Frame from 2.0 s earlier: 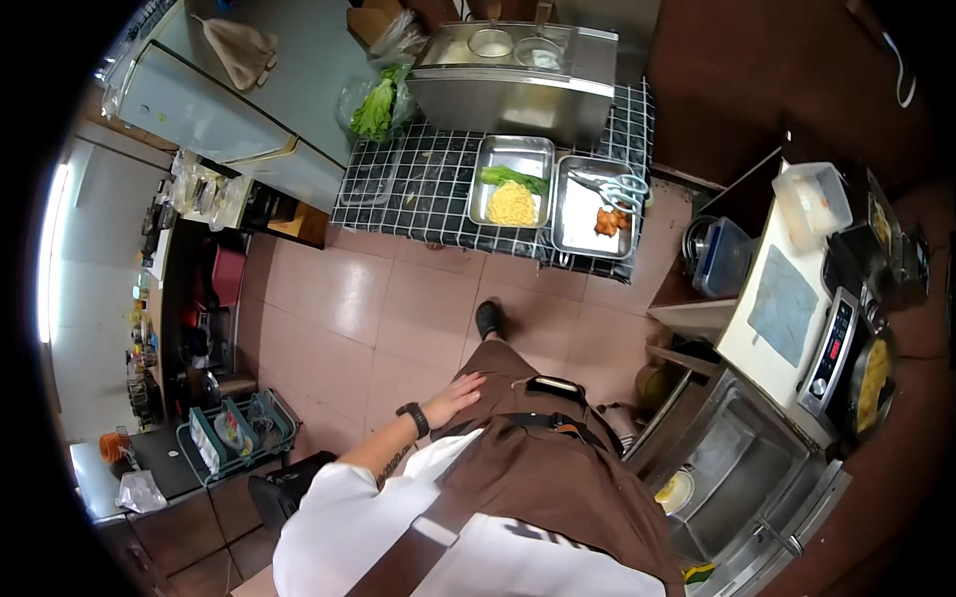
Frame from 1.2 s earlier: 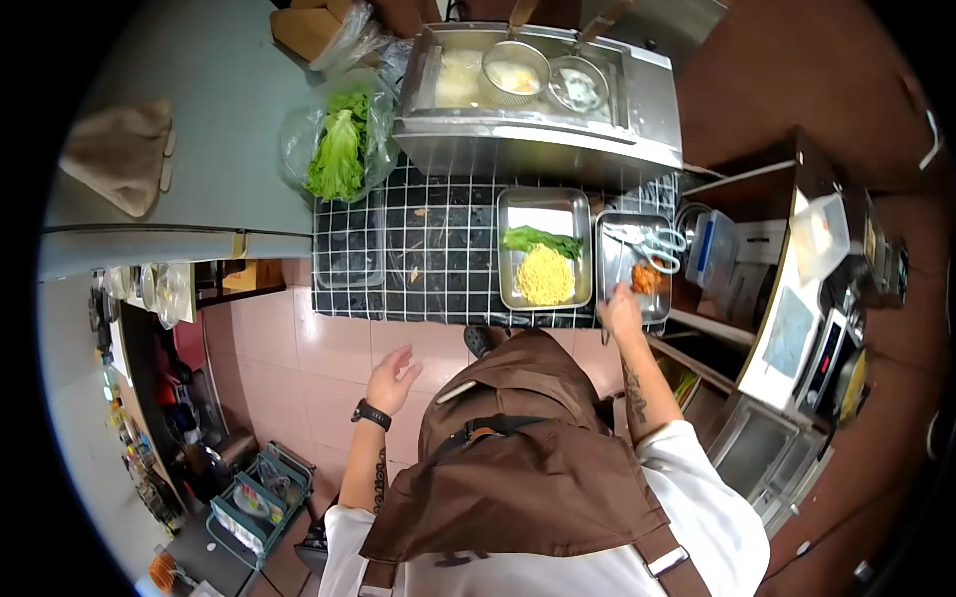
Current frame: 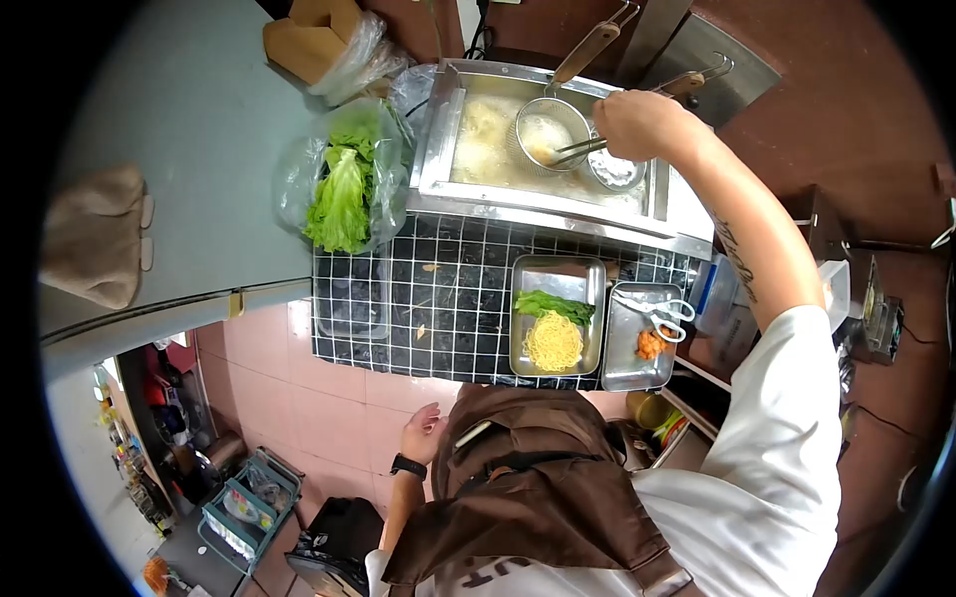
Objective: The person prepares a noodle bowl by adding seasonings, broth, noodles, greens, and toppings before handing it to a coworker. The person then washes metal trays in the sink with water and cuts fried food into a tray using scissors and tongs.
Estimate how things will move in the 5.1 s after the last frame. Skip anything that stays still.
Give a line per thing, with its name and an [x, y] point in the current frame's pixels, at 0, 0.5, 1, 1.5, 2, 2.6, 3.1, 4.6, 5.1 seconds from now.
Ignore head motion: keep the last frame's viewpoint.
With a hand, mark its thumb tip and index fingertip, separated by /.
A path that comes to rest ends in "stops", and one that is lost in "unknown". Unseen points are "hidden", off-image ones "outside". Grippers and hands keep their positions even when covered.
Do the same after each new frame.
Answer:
metal tray with noodles and greens: [557, 315] [557, 315] [557, 315] [557, 315] [557, 315] [558, 315] [513, 325] [182, 448] [125, 414]
thin metal tongs: [583, 148] [603, 143] [646, 271] [695, 200] [677, 233] [642, 370] [630, 355] hidden hidden
round yellow fish ball: [544, 154] [562, 133] [586, 264] [582, 288] [582, 288] [653, 281] [613, 267] [122, 469] [84, 426]
round yellow fish ball: hidden hidden [572, 158] [572, 158] [609, 219] [563, 288] [524, 298] [174, 428] [123, 399]
left hand: [444, 420]/[436, 405] [459, 400]/[449, 382] [492, 365]/[486, 346] [485, 380]/[478, 365] [477, 377]/[471, 361] [517, 333]/[508, 314] [467, 353]/[465, 341] [195, 474]/[194, 470] [133, 432]/[134, 431]
right hand: [623, 132]/[622, 132] [651, 148]/[654, 143] [696, 294]/[683, 280] [726, 219]/[717, 200] [741, 259]/[729, 250] [630, 399]/[642, 388] [686, 215]/[674, 213] [227, 383]/[235, 381] [118, 368]/[121, 363]

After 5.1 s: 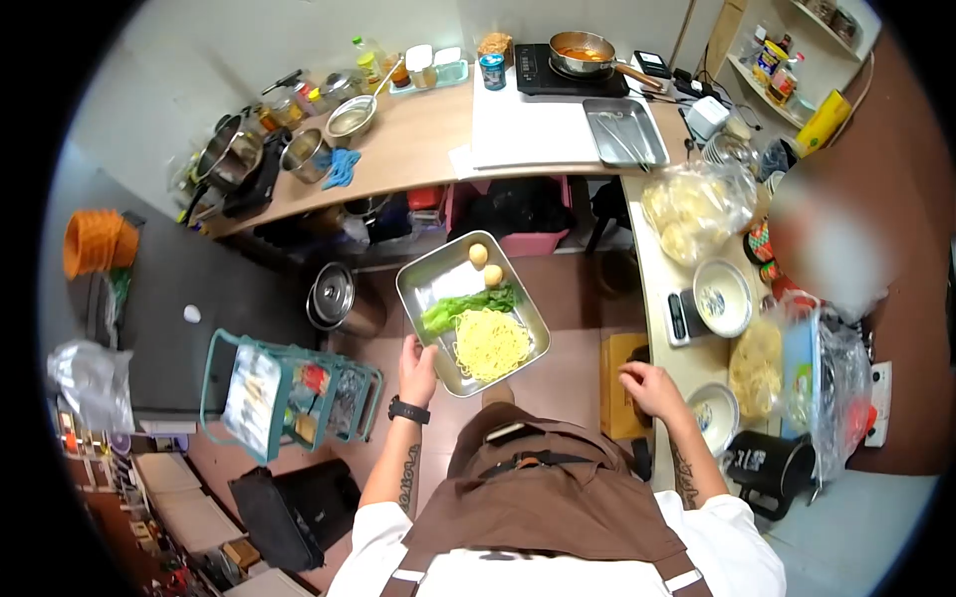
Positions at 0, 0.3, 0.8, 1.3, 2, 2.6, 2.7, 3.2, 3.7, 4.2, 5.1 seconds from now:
metal tray with noodles and greens: [472, 313] [417, 184] [349, 235] [327, 207] [335, 203] [385, 166] [389, 169] [385, 176] [400, 144] [389, 142] [389, 142]
round yellow fish ball: [478, 254] [428, 146] [336, 212] [328, 187] [333, 184] [361, 158] [369, 157] [372, 162] [385, 137] [373, 148] [373, 148]
round yellow fish ball: [491, 275] [447, 191] [354, 236] [344, 209] [341, 204] [352, 172] [358, 173] [359, 170] [377, 140] [382, 137] [389, 133]
blue cloth: [341, 167] [341, 167] [344, 159] [462, 122] [443, 135] [487, 112] [482, 124] [564, 122] stops
white bowl with blue pattern: hidden hidden hidden hidden hidden hidden hidden hidden [782, 160] [794, 193] [732, 81]
left hand: [432, 346]/[430, 334] [387, 237]/[390, 228] [331, 280]/[330, 276] [309, 244]/[310, 239] [308, 228]/[310, 224] [356, 177]/[357, 174] [364, 177]/[364, 175] [359, 174]/[362, 178] [393, 139]/[381, 138] [511, 116]/[507, 110] [462, 124]/[460, 122]
right hand: [624, 377]/[624, 370] [553, 205]/[555, 191] [336, 167]/[334, 157] [458, 124]/[458, 108] [442, 122]/[436, 115] [479, 111]/[487, 99] [489, 122]/[486, 110] [562, 116]/[566, 109] [767, 161]/[778, 165] [774, 186]/[777, 191] [741, 76]/[743, 79]

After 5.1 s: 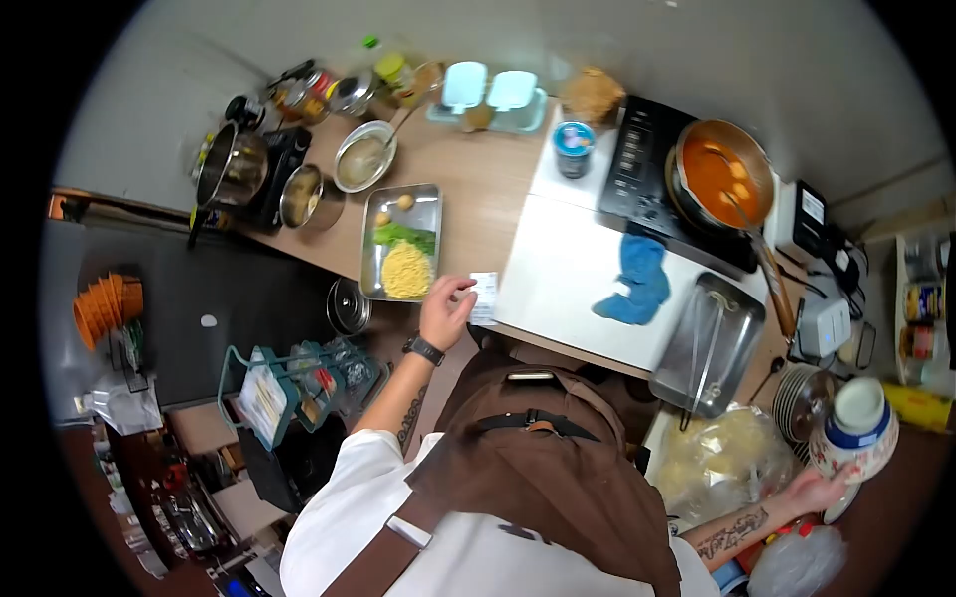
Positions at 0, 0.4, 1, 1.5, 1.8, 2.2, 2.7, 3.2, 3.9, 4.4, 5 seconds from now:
white bowl with blue pattern: [854, 430] [478, 210] stops
clear plastic cup of red sauce: [427, 84] [427, 84] [427, 84] [419, 98] [410, 139] [434, 255] [441, 245] [436, 238] [423, 219] [419, 224] [432, 237]
clear plastic cup lid: hidden [429, 77] [429, 77] [415, 89] [423, 129] [543, 263] [580, 260] stops
long black sauce spoon: hidden [439, 78] [439, 78] [436, 129] [435, 166] [434, 244] [438, 217] [417, 207] [471, 207] [488, 195] [420, 232]
left hand: [472, 295]/[471, 284] [432, 179]/[429, 166] [391, 104]/[387, 102] [420, 126]/[395, 109] [405, 157]/[388, 124] [424, 262]/[421, 221] [435, 251]/[427, 208] [422, 243]/[416, 200] [407, 234]/[394, 194] [402, 238]/[389, 201] [413, 247]/[406, 204]
right hand: [861, 455]/[867, 438] [470, 253]/[465, 243] [452, 152]/[457, 133] [400, 107]/[401, 69] [379, 150]/[388, 102] [493, 264]/[523, 209] [459, 222]/[465, 214] [441, 220]/[441, 214] [503, 211]/[501, 212] [517, 198]/[516, 201] [550, 265]/[562, 220]

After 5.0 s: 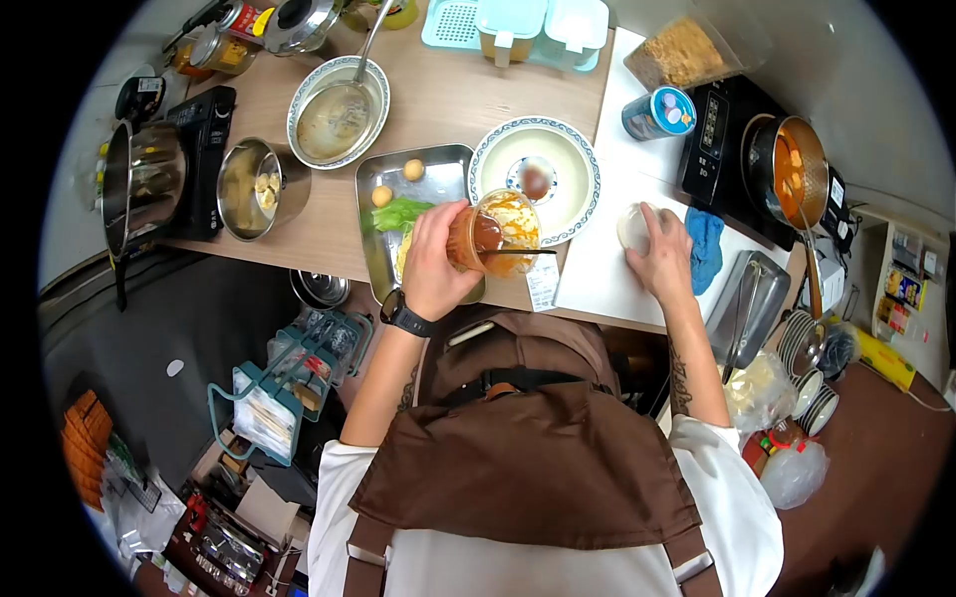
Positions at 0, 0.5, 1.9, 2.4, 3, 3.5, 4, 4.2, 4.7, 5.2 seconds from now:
clear plastic cup of red sauce: [494, 234] [494, 187] [446, 2] stops
clear plastic cup lid: [639, 228] [514, 187] outside outside outside outside outside outside outside hidden
long black sauce spoon: [511, 252] hidden outside outside outside outside outside outside outside hidden
light blue lidded box of yellow paste: [509, 22] [509, 22] [489, 138] [455, 226] [457, 223] [433, 210] [507, 127] [512, 38] [513, 11] [513, 11]
black spoon coated in yellow paste: hidden hidden [503, 141] [471, 235] [489, 229] [551, 193] hidden hidden hidden hidden
blue can: [659, 113] [659, 113] [659, 113] [659, 113] [659, 113] [659, 113] [659, 113] [659, 113] [641, 115] [570, 155]
left hand: [480, 258]/[464, 200] [491, 206]/[468, 146] [464, 216]/[469, 187] [439, 295]/[439, 272] [442, 289]/[442, 269] [424, 271]/[419, 254] [477, 177]/[478, 174] [491, 75]/[496, 90] [445, 85]/[448, 78] [364, 301]/[364, 289]
right hand: [631, 251]/[649, 202] [492, 216]/[503, 129] [591, 177]/[594, 122] [506, 258]/[495, 249] [529, 229]/[527, 226] [612, 217]/[609, 215] [615, 189]/[630, 144] [660, 173]/[708, 141] [621, 136]/[657, 94] [562, 164]/[535, 143]

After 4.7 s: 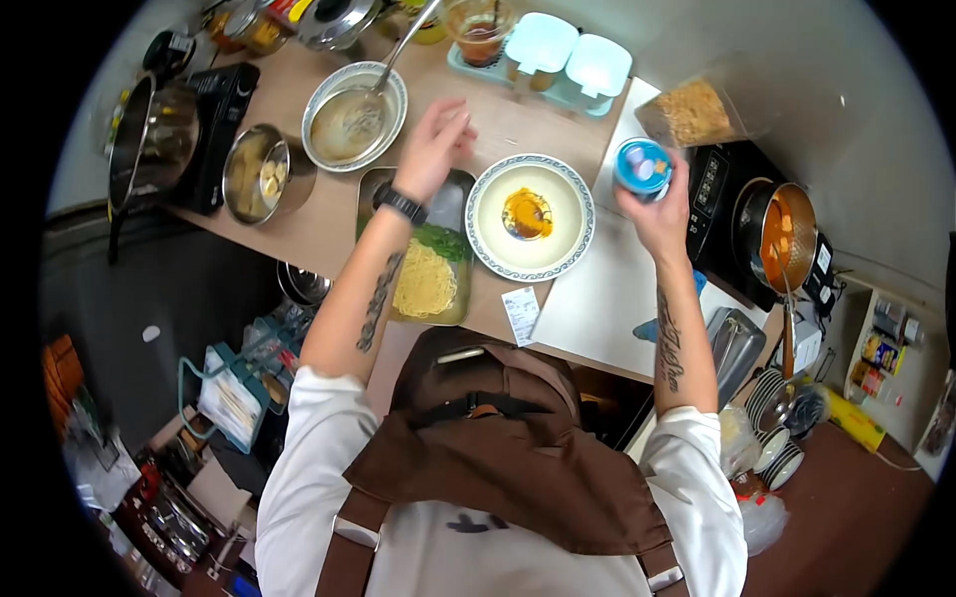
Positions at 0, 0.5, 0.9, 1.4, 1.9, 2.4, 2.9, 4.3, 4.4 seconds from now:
white bowl with blue pattern: [530, 216] [530, 216] [530, 216] [530, 216] [531, 218] [549, 232] [690, 274] [715, 265] [715, 264]
blue can: [642, 169] [578, 196] [574, 199] [582, 231] [659, 177] stops
metal soup ladle: [787, 291] [787, 291] [787, 291] [787, 291] [787, 291] [786, 289] [806, 280] [777, 311] [772, 319]
left hand: [463, 112]/[466, 105] [349, 307]/[351, 295] [356, 314]/[358, 302] [426, 309]/[432, 295] [506, 269]/[503, 247] [523, 288]/[510, 242] [666, 320]/[657, 269] [695, 302]/[689, 261] [695, 301]/[689, 260]
right hand: [619, 187]/[660, 151] [559, 206]/[537, 183] [556, 211]/[532, 185] [580, 257]/[591, 207] [646, 226]/[701, 200] [798, 350]/[798, 346] [820, 319]/[815, 304] [800, 359]/[797, 347] [789, 371]/[788, 363]

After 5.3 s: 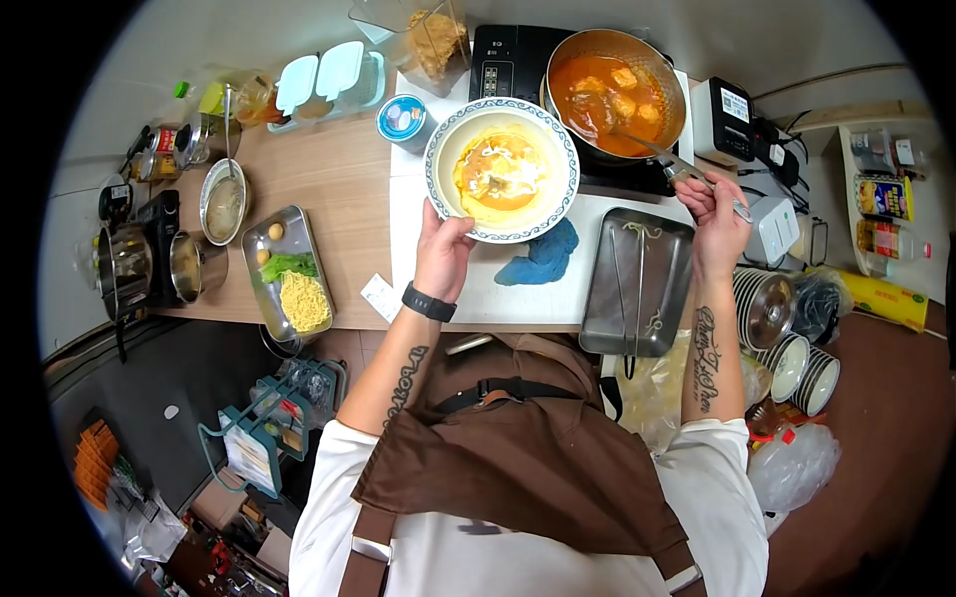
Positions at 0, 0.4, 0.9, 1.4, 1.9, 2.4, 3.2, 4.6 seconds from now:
metal soup ladle: [665, 155] [677, 149] [601, 171] [665, 158] [668, 154] [637, 168] [667, 161] [676, 158]
right hand: [723, 182]/[705, 172] [757, 190]/[737, 179] [681, 229]/[663, 217] [703, 210]/[693, 197] [740, 190]/[723, 181] [720, 210]/[701, 196] [722, 188]/[708, 183] [720, 202]/[708, 191]

